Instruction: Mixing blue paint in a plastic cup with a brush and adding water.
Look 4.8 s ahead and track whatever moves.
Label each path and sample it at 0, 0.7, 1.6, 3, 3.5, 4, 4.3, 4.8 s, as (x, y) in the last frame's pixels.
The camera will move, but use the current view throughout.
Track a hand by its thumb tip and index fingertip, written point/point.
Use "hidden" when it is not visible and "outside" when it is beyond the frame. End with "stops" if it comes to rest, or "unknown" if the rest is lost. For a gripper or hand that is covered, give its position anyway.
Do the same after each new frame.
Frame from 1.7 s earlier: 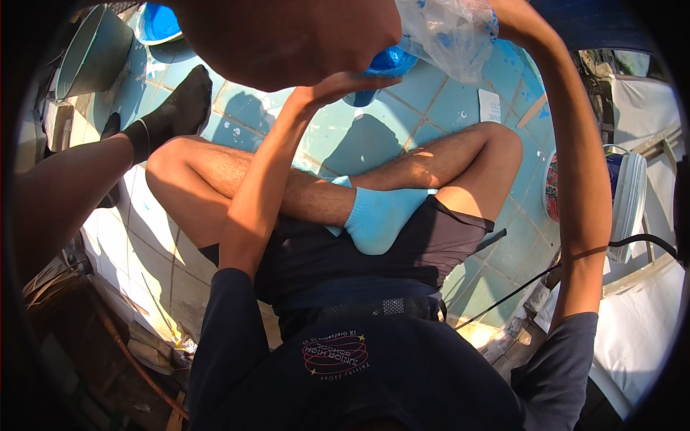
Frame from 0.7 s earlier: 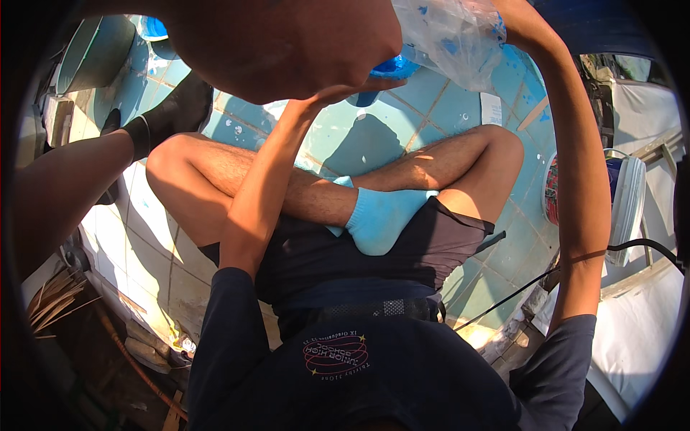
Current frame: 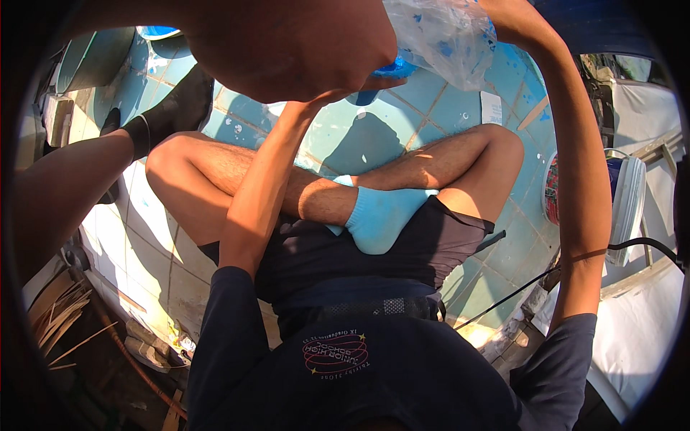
blue plastic paint cup: (392, 69) (382, 53) (391, 76) (396, 86) (394, 83) (402, 90) (396, 80) (393, 79)
paintbrush: hidden (393, 32) (393, 92) (396, 88) (405, 76) (430, 88) (439, 78) (398, 96)
clear plastic bag: (444, 41) (454, 7) hidden hidden hidden hidden hidden (190, 35)
left hand: (395, 85)/(375, 46) (400, 90)/(391, 31) (404, 113)/(389, 44) (410, 117)/(399, 54) (407, 117)/(404, 55) (411, 129)/(409, 57) (409, 117)/(401, 50) (402, 122)/(393, 43)
right hand: (416, 8)/(404, 5) (419, 10)/(409, 3) (429, 119)/(421, 105) (404, 106)/(416, 92) (429, 92)/(432, 74) (453, 85)/(459, 87) (469, 82)/(477, 77) (427, 124)/(414, 98)

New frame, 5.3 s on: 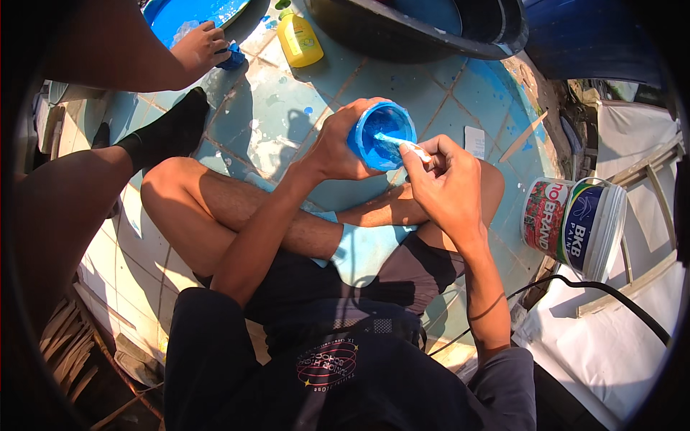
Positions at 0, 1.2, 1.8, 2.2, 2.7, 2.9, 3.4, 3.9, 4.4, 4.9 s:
blue plastic paint cup: (384, 137) (384, 132) (384, 135) (376, 129) (376, 128) (374, 128) (373, 130) (375, 131) (369, 133) (370, 138)
paintbrush: (399, 144) (393, 149) (397, 140) (394, 139) (401, 124) (399, 122) (380, 128) (379, 148) (381, 130) (386, 130)
left hand: (393, 166)/(389, 107) (395, 165)/(389, 101) (396, 164)/(385, 105) (387, 161)/(374, 99) (389, 160)/(375, 100) (389, 161)/(374, 100) (390, 161)/(373, 102) (390, 165)/(375, 104) (383, 165)/(368, 103) (384, 168)/(370, 110)
right hand: (407, 150)/(420, 162) (412, 178)/(417, 156) (406, 149)/(414, 139) (423, 158)/(417, 134) (426, 129)/(433, 113) (420, 128)/(427, 113) (386, 137)/(395, 127) (398, 163)/(378, 138) (375, 138)/(383, 131) (384, 140)/(394, 132)

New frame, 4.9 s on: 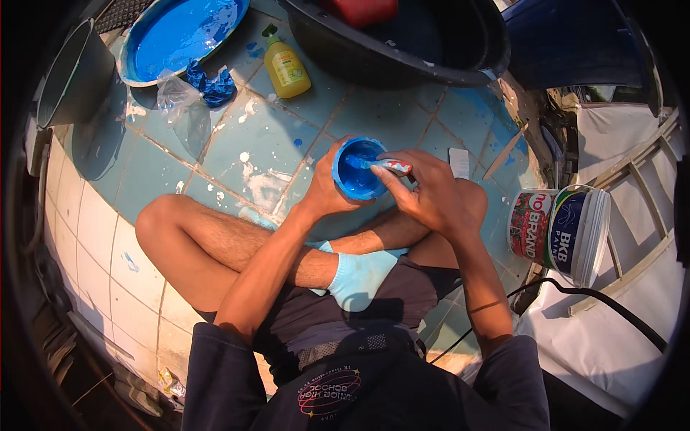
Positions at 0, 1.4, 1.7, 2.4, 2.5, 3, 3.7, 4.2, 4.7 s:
blue plastic paint cup: (360, 169) (370, 168) (379, 165) (383, 160) (383, 162) (377, 162) (392, 143) (393, 139) (390, 138)
paintbrush: (377, 164) (375, 166) (385, 166) (380, 162) (384, 163) (374, 180) (390, 163) (410, 149) (418, 142)
left hand: (375, 197)/(359, 141) (382, 196)/(368, 142) (386, 192)/(370, 141) (386, 194)/(370, 140) (387, 195)/(372, 139) (383, 197)/(367, 139) (395, 184)/(373, 129) stops
right hand: (376, 174)/(385, 165) (373, 169)/(377, 162) (395, 169)/(395, 162) (385, 164)/(386, 158) (391, 165)/(391, 160) (383, 191)/(378, 174) (389, 162)/(395, 152) (430, 149)/(433, 141) (456, 127)/(455, 122)

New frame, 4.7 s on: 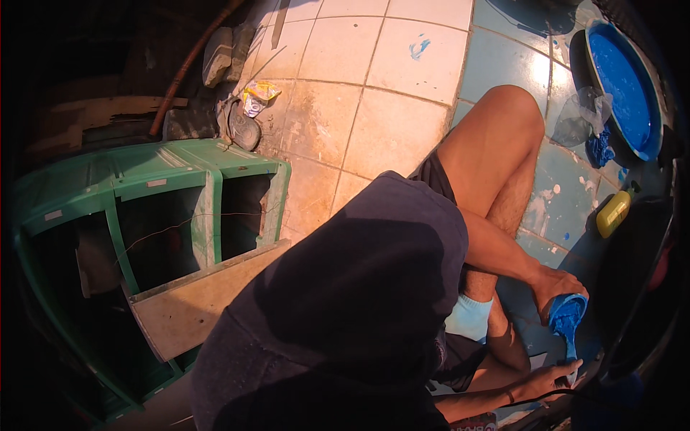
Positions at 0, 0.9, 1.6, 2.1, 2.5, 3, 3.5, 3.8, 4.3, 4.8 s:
blue plastic paint cup: (566, 312) (562, 309) (597, 237) (597, 203) stops
paintbrush: (569, 340) (563, 344) (621, 279) (639, 138) (632, 144) stops
long flat wooden strip: (279, 22) (279, 22) (279, 22) (279, 22) (279, 22) (279, 22) (279, 22) (279, 22) (283, 4) outside
left hand: (543, 329)/(581, 308) (538, 325)/(579, 303) (587, 264)/(610, 216) (592, 232)/(604, 176) (594, 238)/(600, 160) (426, 38)/(411, 21) (248, 87)/(237, 88) (270, 60)/(261, 57) (287, 46)/(272, 46) (264, 18)/(256, 16)
right hand: (581, 368)/(581, 364) (560, 383)/(554, 373) (601, 334)/(595, 323) (649, 174)/(643, 170) (640, 171)/(628, 173) (619, 309)/(625, 311) (576, 300)/(583, 300) (566, 315)/(574, 316) (556, 314)/(562, 317) (557, 314)/(562, 316)

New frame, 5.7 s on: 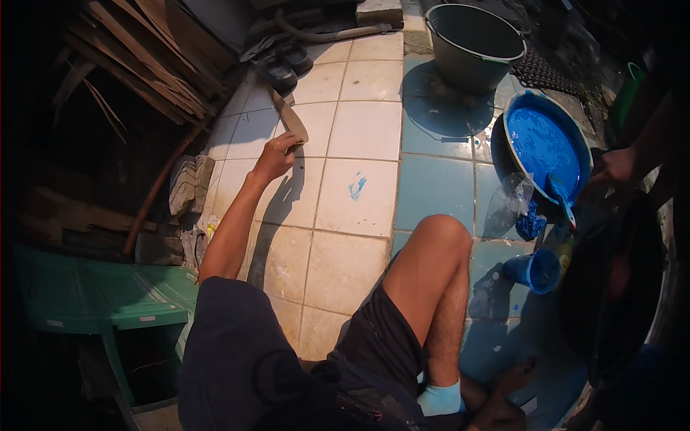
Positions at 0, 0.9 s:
long flat wooden strip: (289, 116) (306, 99)
left hand: (293, 151)/(303, 140) (310, 117)/(314, 98)

